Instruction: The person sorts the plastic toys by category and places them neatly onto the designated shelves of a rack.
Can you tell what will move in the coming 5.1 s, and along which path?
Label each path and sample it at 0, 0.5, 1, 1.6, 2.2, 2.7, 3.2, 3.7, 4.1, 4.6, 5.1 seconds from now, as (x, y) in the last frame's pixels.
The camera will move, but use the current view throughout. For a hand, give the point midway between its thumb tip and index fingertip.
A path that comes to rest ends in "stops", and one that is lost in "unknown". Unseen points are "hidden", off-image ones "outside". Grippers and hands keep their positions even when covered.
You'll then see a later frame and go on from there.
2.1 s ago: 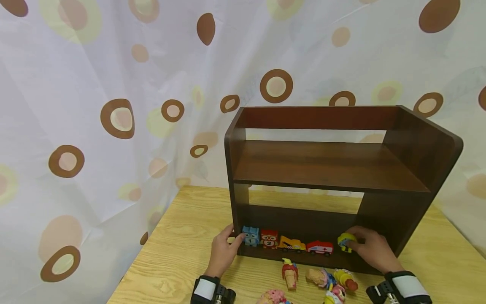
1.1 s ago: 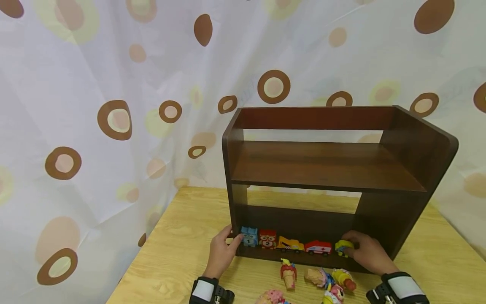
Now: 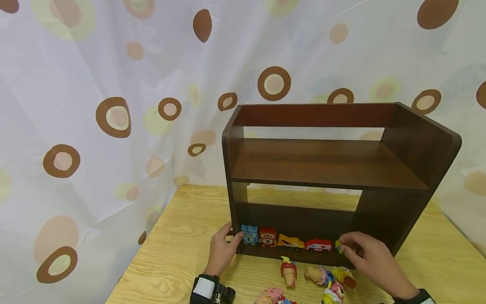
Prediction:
blue and lilac ice cream cone figure: (319, 275) (319, 275) (319, 275) (319, 275) (311, 276) (314, 252) (315, 245) (315, 240) (315, 238) (313, 215) (295, 161)
right hand: (340, 242) (338, 256) (318, 261) (313, 267) (314, 272) (310, 246) (310, 238) (314, 234) (317, 229) (318, 209) (304, 158)

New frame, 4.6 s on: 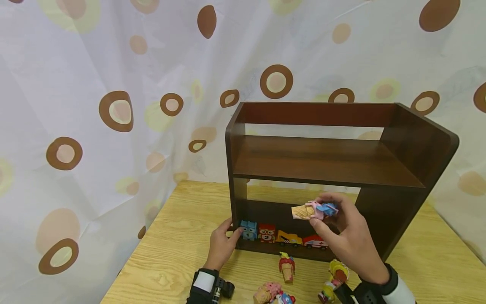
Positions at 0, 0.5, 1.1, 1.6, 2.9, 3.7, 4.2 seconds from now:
blue and lilac ice cream cone figure: (314, 211) (297, 159) (274, 134) (260, 138) (257, 143) stops
right hand: (318, 206) (306, 155) (277, 129) (263, 134) (259, 138) (267, 154) (267, 193)

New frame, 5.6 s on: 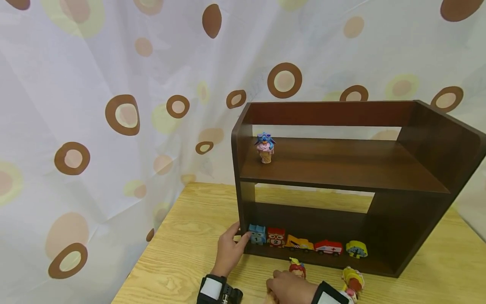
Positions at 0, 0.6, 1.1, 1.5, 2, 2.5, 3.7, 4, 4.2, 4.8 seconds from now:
pink bear ice cream cone figure: (271, 298) (264, 271) (271, 237) (284, 224) (290, 223) (301, 180) (293, 148) stops
right hand: (274, 296) (266, 268) (271, 232) (283, 217) (291, 210) (302, 176) (296, 143) (295, 144) (294, 145) (300, 139)

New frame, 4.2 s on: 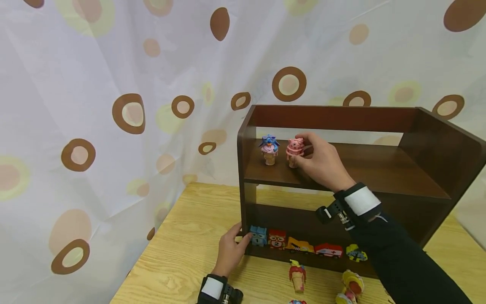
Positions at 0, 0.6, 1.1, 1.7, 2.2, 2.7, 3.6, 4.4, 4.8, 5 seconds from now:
right hand: (298, 147) (304, 142) (300, 162) (285, 245) (295, 256) (293, 263) (293, 268) (296, 272) (293, 271) (291, 264)

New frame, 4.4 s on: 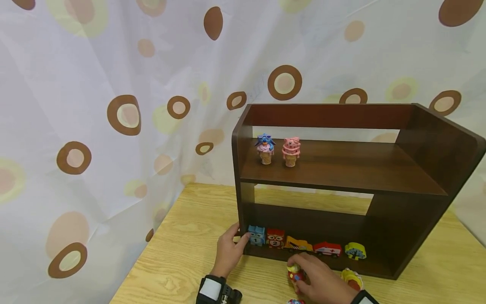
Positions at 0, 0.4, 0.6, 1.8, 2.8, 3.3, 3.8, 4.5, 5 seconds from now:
green alien and red ice cream cone figure: (295, 275) (294, 275) (292, 270) (322, 156) (318, 149) (316, 151) stops
right hand: (294, 271) (291, 270) (289, 263) (324, 154) (321, 147) (319, 149) (319, 147) (342, 141) (318, 193)

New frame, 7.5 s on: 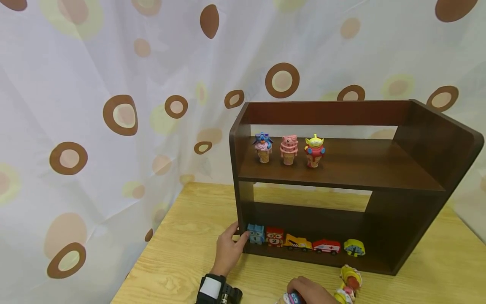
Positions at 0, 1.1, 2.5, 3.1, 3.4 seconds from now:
white ice cream figure with blue and red top: (292, 298) (291, 294) (355, 146) (346, 146) (341, 149)
right hand: (291, 294) (290, 286) (362, 141) (349, 138) (343, 141)

